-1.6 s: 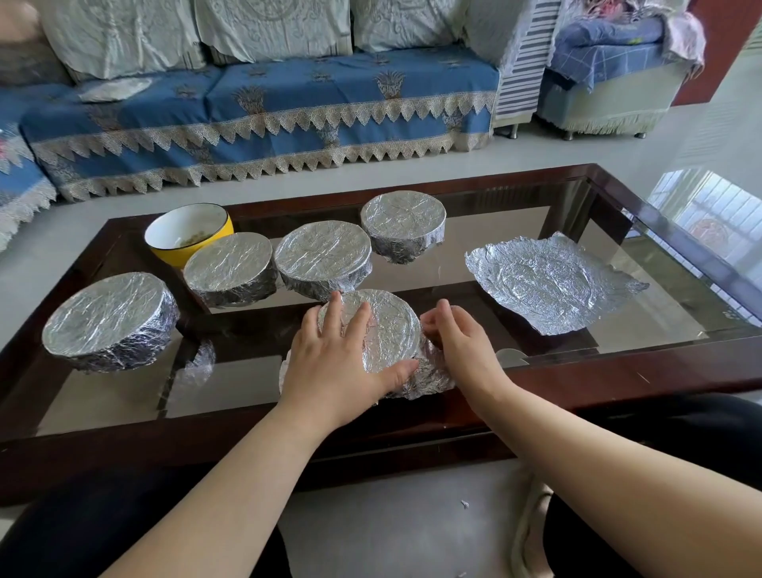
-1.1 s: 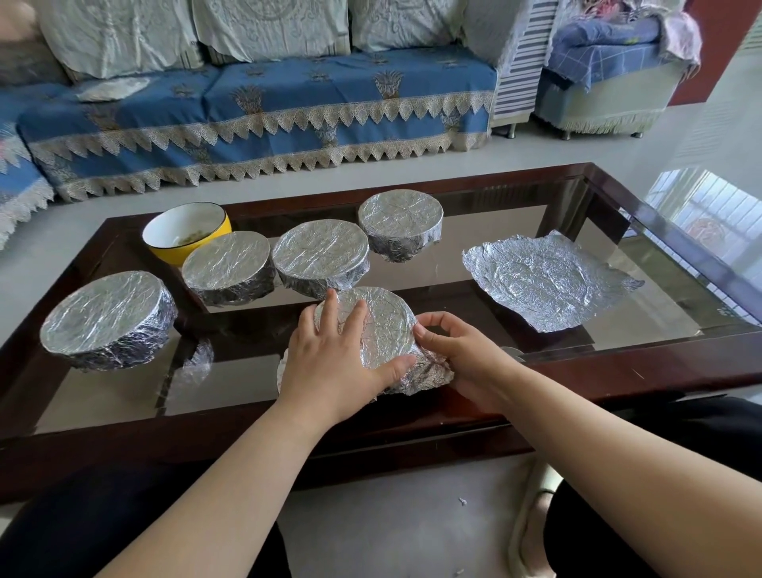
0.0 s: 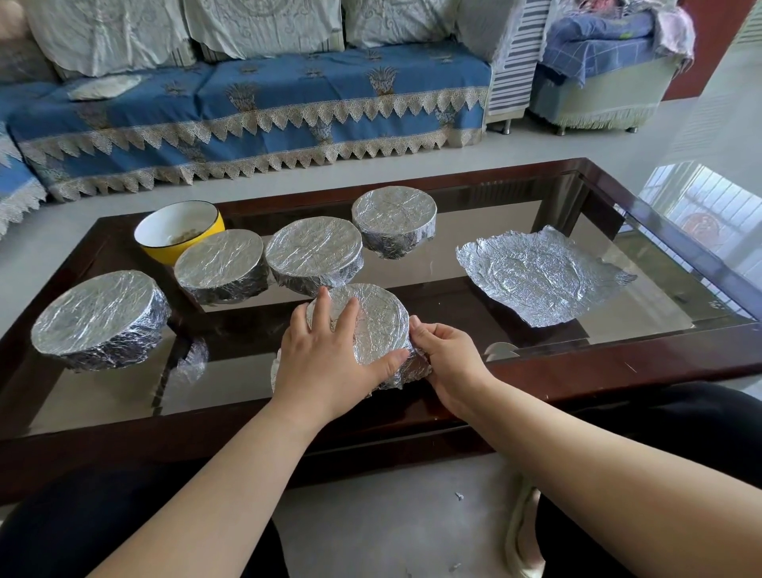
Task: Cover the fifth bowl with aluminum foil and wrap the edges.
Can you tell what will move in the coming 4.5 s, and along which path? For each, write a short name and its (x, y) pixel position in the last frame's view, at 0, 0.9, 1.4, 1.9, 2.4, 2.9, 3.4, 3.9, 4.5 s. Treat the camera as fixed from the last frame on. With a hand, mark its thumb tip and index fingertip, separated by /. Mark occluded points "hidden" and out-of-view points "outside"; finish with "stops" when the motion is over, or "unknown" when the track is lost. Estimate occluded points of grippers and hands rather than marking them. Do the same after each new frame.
left hand: (401, 348)/(352, 291) (399, 347)/(349, 292) (400, 345)/(345, 293) (380, 340)/(325, 286) (385, 364)/(357, 280) (388, 374)/(357, 284) (388, 369)/(360, 284) (385, 365)/(360, 283) (364, 356)/(347, 283)
right hand: (407, 318)/(401, 335) (402, 312)/(398, 311) (413, 311)/(410, 350) (398, 303)/(400, 326) (403, 292)/(406, 309) (417, 314)/(402, 314) (410, 317)/(400, 316) (405, 311)/(396, 312) (398, 300)/(388, 301)

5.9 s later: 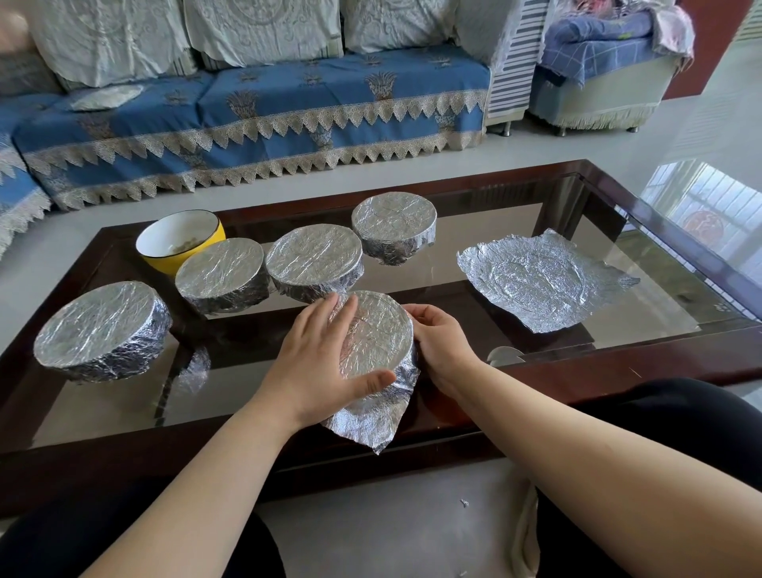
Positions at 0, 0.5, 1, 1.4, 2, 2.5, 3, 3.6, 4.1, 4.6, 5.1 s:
left hand: (388, 374)/(351, 290) (390, 371)/(355, 293) (392, 371)/(353, 292) (391, 371)/(351, 293) (391, 366)/(344, 293) (395, 369)/(332, 294) (396, 367)/(352, 298) (396, 364)/(351, 298) (394, 364)/(351, 298) (396, 362)/(352, 299) (399, 354)/(346, 297)
right hand: (398, 312)/(393, 315) (397, 315)/(399, 322) (409, 304)/(426, 338) (402, 303)/(403, 330) (391, 304)/(390, 331) (379, 304)/(381, 315) (397, 324)/(373, 313) (402, 316)/(389, 329) (397, 316)/(391, 331) (397, 327)/(399, 319) (423, 341)/(406, 317)

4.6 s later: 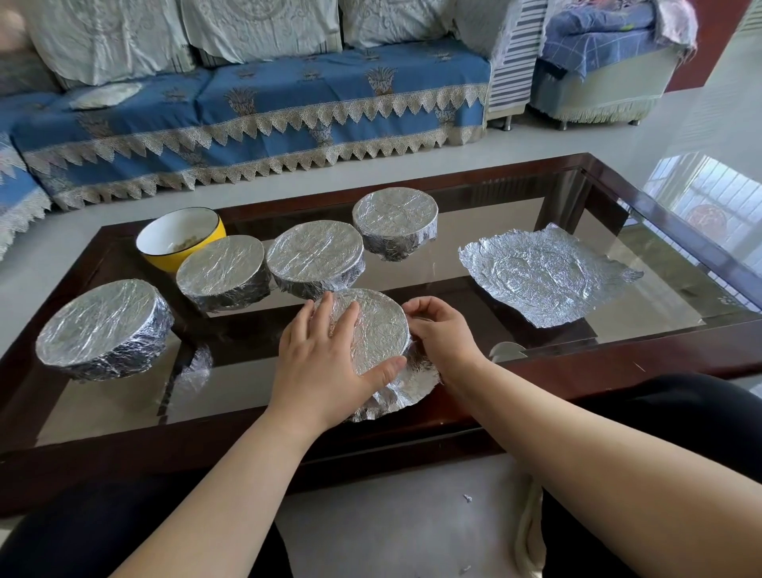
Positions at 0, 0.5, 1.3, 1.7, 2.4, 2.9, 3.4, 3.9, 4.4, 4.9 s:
foil-covered bowl: (363, 340) (361, 338) (357, 337) (349, 336) (350, 334) (347, 333) (345, 332) (339, 336) stops
left hand: (399, 358)/(353, 295) (401, 350)/(347, 293) (392, 343)/(333, 294) (386, 342)/(329, 294) (384, 341)/(326, 293) (392, 343)/(326, 292) (390, 342)/(324, 293) (377, 349)/(309, 284) (375, 347)/(313, 284) (376, 344)/(306, 284)
right hand: (399, 323)/(401, 315) (425, 337)/(408, 313) (404, 351)/(381, 323) (420, 382)/(380, 325) (400, 345)/(376, 320) (389, 329)/(384, 322) (391, 312)/(385, 324) (392, 321)/(384, 327) (386, 321)/(383, 319) (406, 327)/(389, 319)

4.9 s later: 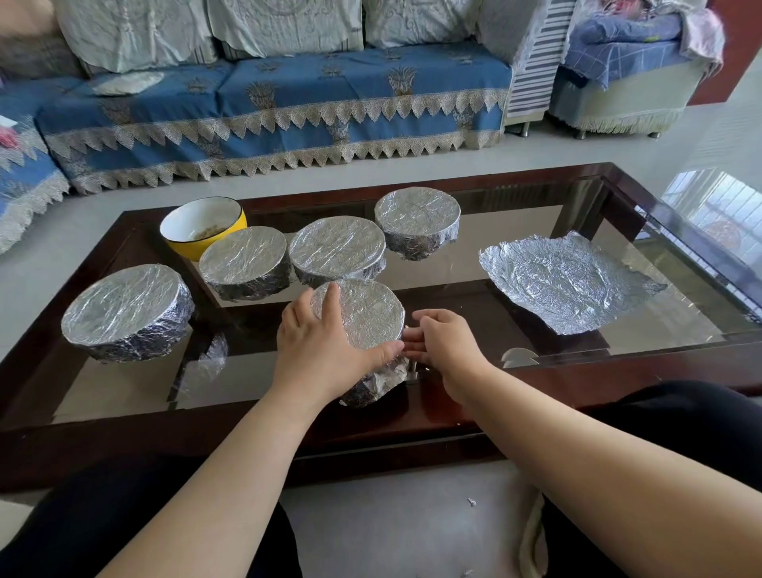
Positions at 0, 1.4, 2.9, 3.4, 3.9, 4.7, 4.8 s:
left hand: (397, 340)/(329, 278) (396, 368)/(334, 276) (409, 351)/(334, 280) (410, 359)/(330, 283) (406, 352)/(334, 296) (410, 348)/(325, 288) (409, 346)/(325, 286)
right hand: (425, 326)/(408, 317) (411, 316)/(406, 329) (422, 294)/(403, 322) (417, 319)/(406, 324) (414, 317)/(413, 346) (409, 336)/(402, 327) (424, 341)/(408, 322)

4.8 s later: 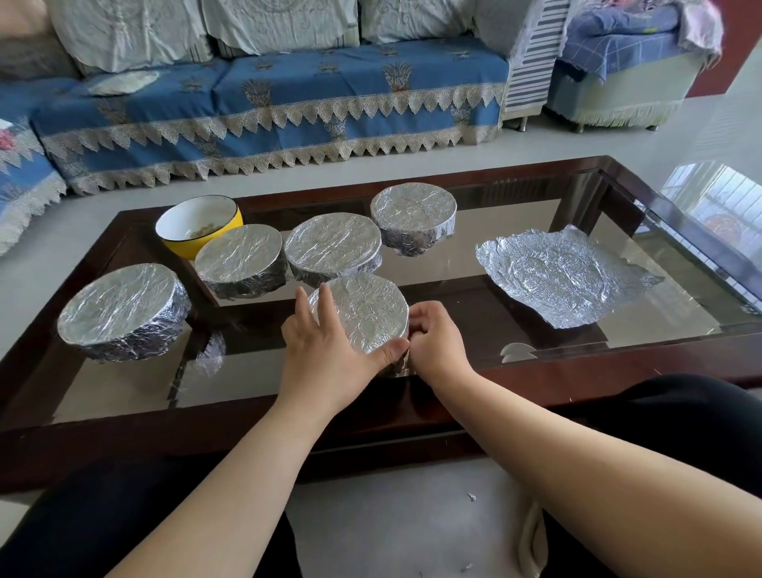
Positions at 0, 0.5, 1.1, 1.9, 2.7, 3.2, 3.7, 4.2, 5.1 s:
foil-covered bowl: (361, 322) (362, 330) (363, 329) (362, 327) (360, 327) (363, 324) (362, 323) (367, 329) (296, 329)
left hand: (404, 342)/(320, 283) (361, 326)/(310, 275) (392, 341)/(340, 286) (396, 334)/(341, 288) (392, 332)/(339, 291) (394, 331)/(342, 289) (396, 324)/(345, 288) (348, 293)/(323, 276) (208, 333)/(248, 352)
right hand: (420, 337)/(404, 318) (417, 295)/(404, 316) (406, 328)/(400, 316) (409, 316)/(396, 335) (400, 337)/(396, 324) (417, 342)/(421, 318) (400, 321)/(412, 294) (411, 283)/(393, 323) (324, 334)/(321, 346)

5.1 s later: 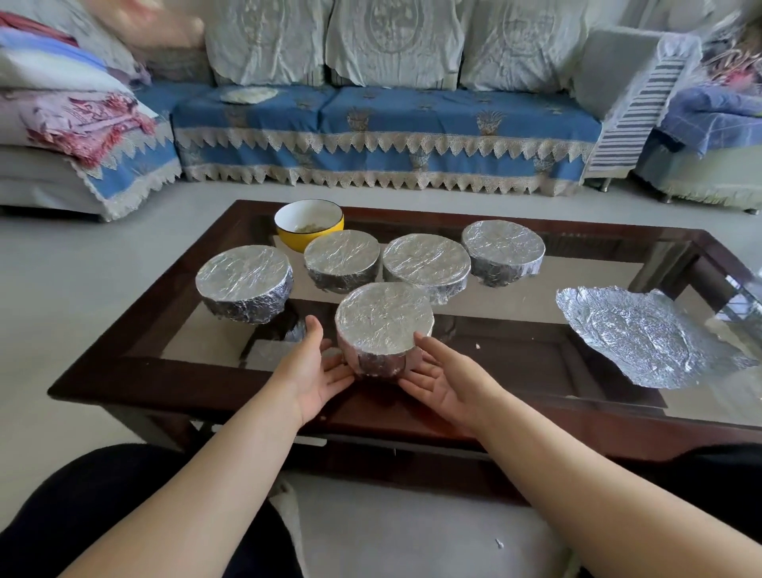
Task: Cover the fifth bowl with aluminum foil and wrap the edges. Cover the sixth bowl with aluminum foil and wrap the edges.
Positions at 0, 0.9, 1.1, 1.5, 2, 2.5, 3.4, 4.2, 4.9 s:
foil-covered bowl: (383, 328) (355, 316) stops
yellow bowl with food: (310, 224) (310, 224) (310, 224) (310, 224) (305, 221) (305, 189) (494, 345) (513, 356) (510, 356)
crinkled aluminum foil sheet: (649, 335) (649, 335) (649, 335) (649, 335) (649, 335) (649, 335) (649, 335) (653, 326) (567, 268)
left hand: (315, 313)/(335, 339) (298, 281)/(301, 279) (293, 248)/(299, 250) (275, 208)/(271, 208) (269, 204)/(258, 199) (250, 189)/(247, 198) (440, 329)/(461, 317) (467, 325)/(484, 330) (462, 295)/(479, 320)
right hand: (412, 337)/(404, 348) (437, 306)/(430, 326) (413, 278)/(406, 286) (342, 195)/(336, 198) (335, 226)/(338, 235) (339, 194)/(337, 201) (523, 337)/(529, 360) (574, 335)/(602, 317) (620, 302)/(615, 299)

